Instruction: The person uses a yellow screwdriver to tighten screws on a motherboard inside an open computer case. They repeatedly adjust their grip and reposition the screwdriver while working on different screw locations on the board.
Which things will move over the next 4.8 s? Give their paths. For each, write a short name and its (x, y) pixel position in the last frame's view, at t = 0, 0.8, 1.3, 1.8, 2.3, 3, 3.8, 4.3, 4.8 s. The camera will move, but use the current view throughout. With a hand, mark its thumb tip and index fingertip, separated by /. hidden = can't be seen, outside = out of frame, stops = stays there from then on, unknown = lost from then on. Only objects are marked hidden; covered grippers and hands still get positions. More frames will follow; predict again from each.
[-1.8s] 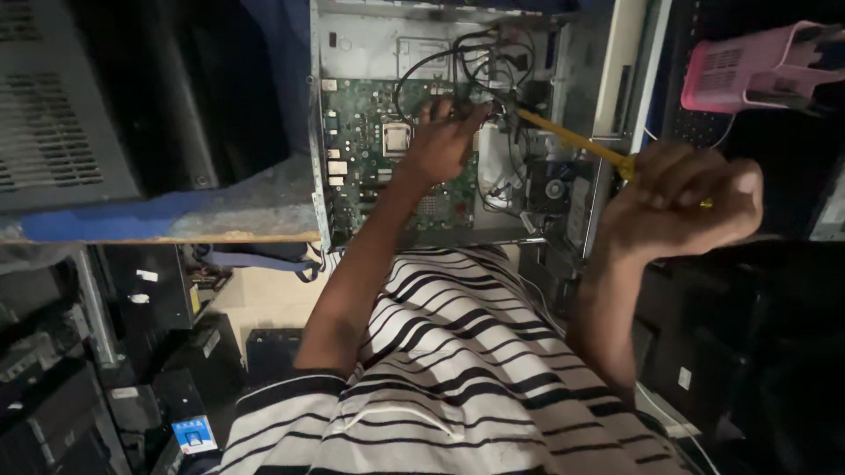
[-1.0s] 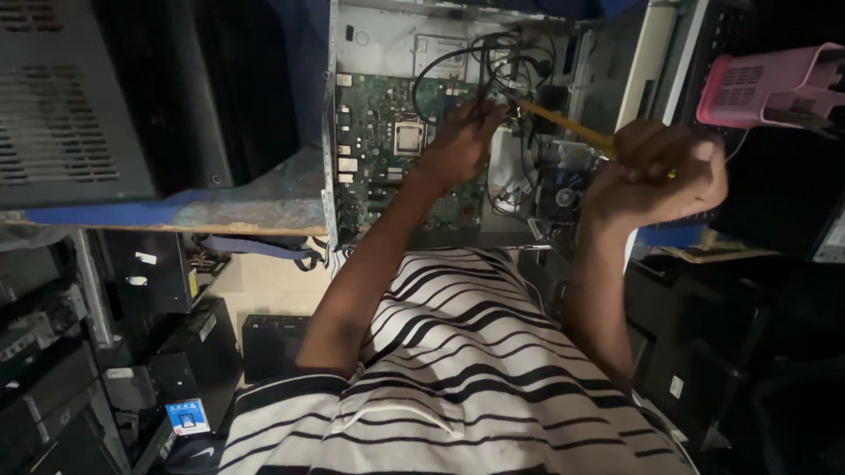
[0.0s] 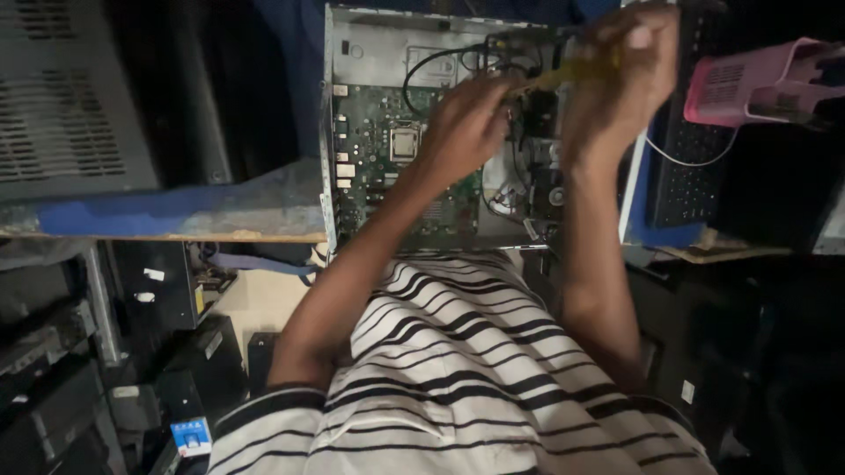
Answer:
yellow screwdriver: (561, 77) (553, 55) (548, 62) (543, 64) (553, 60) (549, 66) (555, 57) (649, 168) (664, 252)
left hand: (498, 112)/(511, 81) (531, 73)/(527, 63) (531, 73)/(528, 60) (530, 80)/(523, 59) (529, 83)/(524, 61) (530, 83)/(532, 74) (534, 80)/(544, 57) unknown
right hand: (645, 40)/(616, 41) (598, 3)/(580, 11) (595, 14)/(571, 24) (600, 24)/(566, 43) (590, 27)/(558, 52) (576, 13)/(565, 39) outside (818, 187)/(782, 179) outside/(828, 356)

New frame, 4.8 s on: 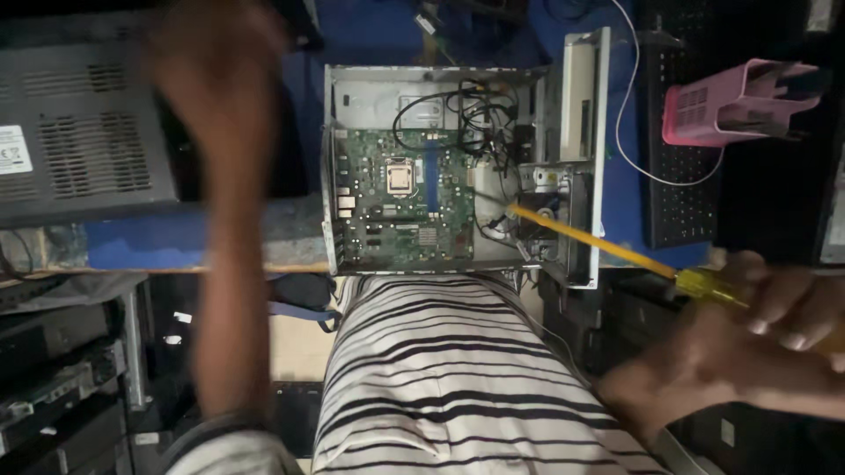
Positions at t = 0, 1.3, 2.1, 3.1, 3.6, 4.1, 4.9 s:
yellow screwdriver: (640, 260) (593, 245) (610, 190) (491, 95) (486, 91) (479, 97) (475, 110)
left hand: (308, 77)/(315, 66) (390, 223)/(381, 217) (414, 214)/(413, 203) (390, 204)/(391, 198) (388, 201)/(389, 195) (385, 197)/(388, 192) (460, 131)/(463, 113)
right hand: outside/(804, 352) (832, 266)/(787, 283) outside/(795, 223) (574, 51)/(563, 79) (564, 43)/(553, 73) (545, 58)/(536, 88) (493, 80)/(494, 88)

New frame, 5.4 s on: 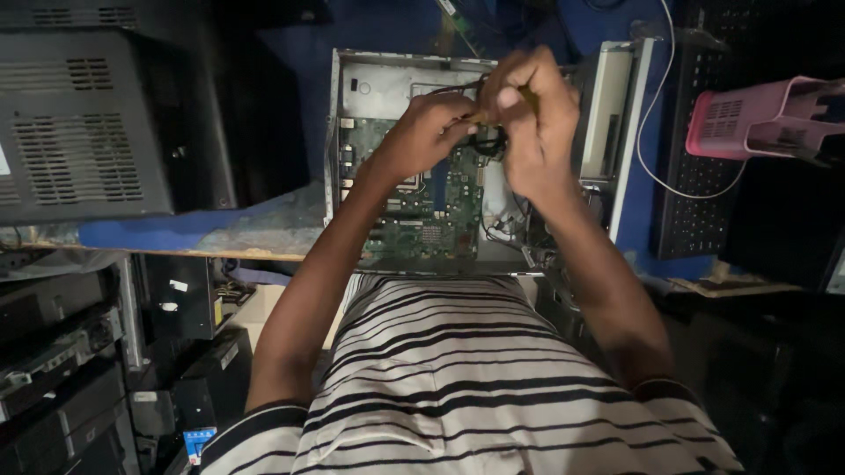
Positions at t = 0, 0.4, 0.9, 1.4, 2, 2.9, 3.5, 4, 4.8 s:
yellow screwdriver: (491, 113) (490, 117) (484, 95) (468, 85) (476, 64) (477, 100) (506, 96) (509, 96) (500, 93)
left hand: (471, 129)/(472, 116) (469, 127)/(472, 123) (466, 112)/(467, 99) (466, 100)/(468, 91) (464, 100)/(468, 84) (471, 106)/(489, 97) (500, 100)/(512, 93) (504, 108)/(514, 88) (491, 104)/(502, 95)
right hand: (508, 85)/(512, 98) (498, 90)/(486, 108) (492, 71)/(475, 74) (482, 33)/(460, 58) (470, 24)/(468, 50) (525, 86)/(495, 62) (514, 96)/(539, 78) (524, 100)/(547, 70) (511, 96)/(540, 75)

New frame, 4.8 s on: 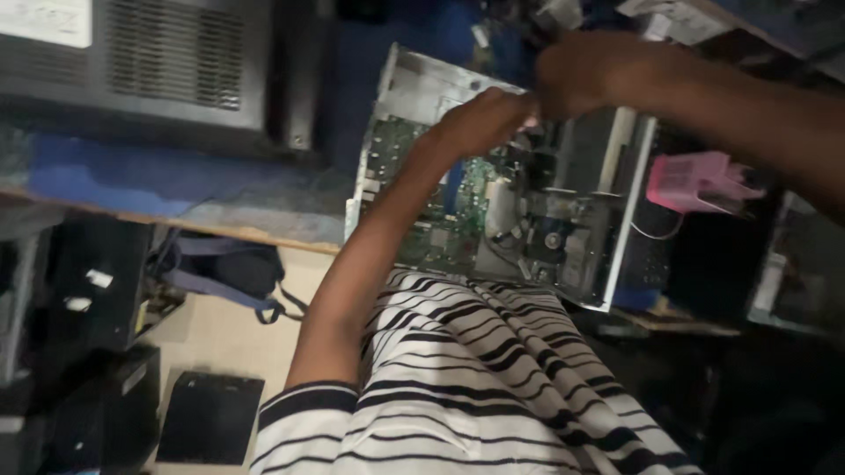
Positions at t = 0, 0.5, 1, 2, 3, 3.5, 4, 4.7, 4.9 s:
yellow screwdriver: (537, 111) (549, 110) (542, 112) (540, 98) (569, 140) (687, 286) (600, 301) (607, 272) (603, 255)
black CPU cooler fan: (552, 16) (552, 16) (552, 16) (552, 16) (552, 16) (552, 16) (554, 11) (570, 53) (470, 121)
left hand: (524, 120)/(534, 115) (529, 130)/(556, 104) (525, 115)/(538, 107) (530, 113)/(538, 104) (427, 167)/(433, 153) (490, 105)/(494, 101) (515, 19)/outside (529, 70)/(520, 50) (417, 124)/(412, 124)
right hand: (551, 113)/(577, 101) (571, 112)/(601, 105) (589, 96)/(578, 77) (558, 100)/(571, 88) (644, 177)/(666, 163) (625, 333)/(620, 348) (583, 352)/(583, 361) (590, 322)/(597, 320) (583, 310)/(595, 302)

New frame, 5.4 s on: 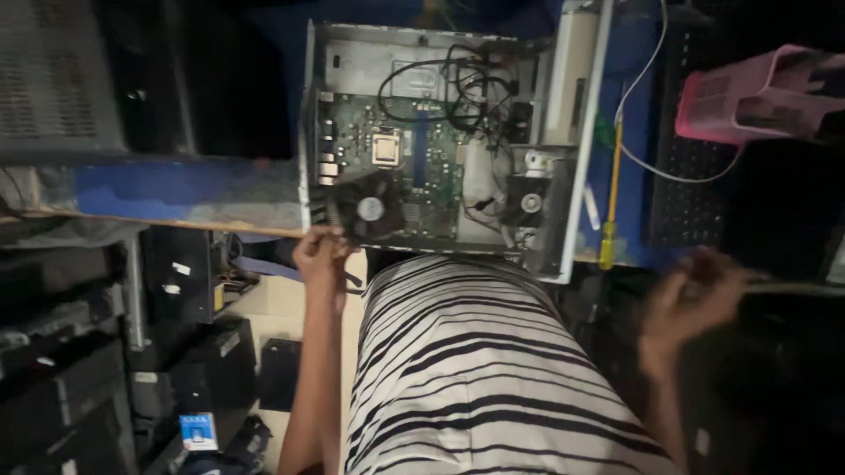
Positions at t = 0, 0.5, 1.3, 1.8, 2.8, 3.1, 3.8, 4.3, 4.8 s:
black CPU cooler fan: (368, 207) (413, 238) (403, 231) (392, 222) (406, 165) stops
left hand: (336, 230)/(336, 231) (380, 238)/(373, 244) (392, 234)/(375, 215) (373, 214)/(346, 190) (346, 220)/(315, 207) stops
right hand: (678, 262)/(688, 260) (412, 280)/(418, 199) (388, 266)/(418, 195) (396, 257)/(387, 189) (411, 196)/(395, 134) (417, 198)/(396, 142) (413, 199)/(392, 141) (410, 199)/(392, 138) (418, 198)/(392, 143)

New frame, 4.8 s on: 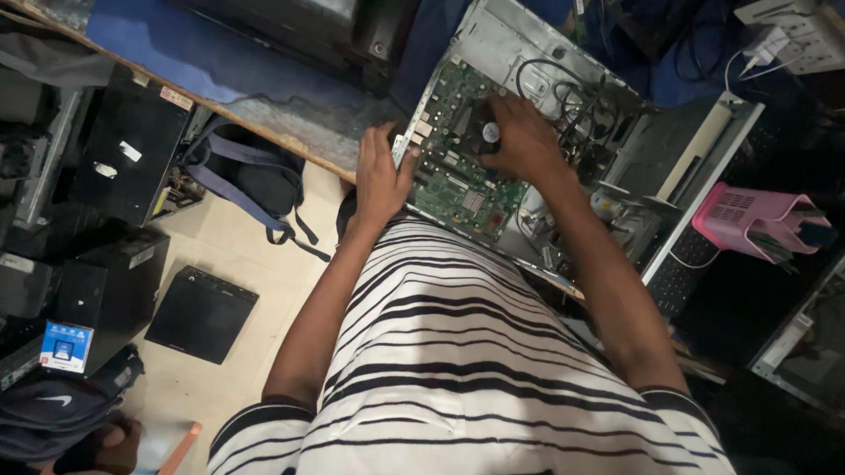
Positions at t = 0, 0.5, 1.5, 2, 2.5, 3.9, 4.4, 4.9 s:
yellow screwdriver: hidden hidden hidden (679, 265) (667, 246) (622, 217) (615, 212) (604, 181)
left hand: (414, 149)/(392, 124) (413, 149)/(392, 125) (418, 152)/(398, 126) (425, 146)/(407, 118) (420, 143)/(404, 118) (417, 147)/(404, 122) (419, 149)/(406, 124) (465, 147)/(459, 111)
right hand: (484, 162)/(491, 96) (485, 162)/(491, 101) (483, 165)/(494, 105) (616, 288)/(610, 288) (666, 307)/(661, 307) (751, 280)/(683, 267) (740, 271)/(673, 261) (696, 214)/(640, 220)

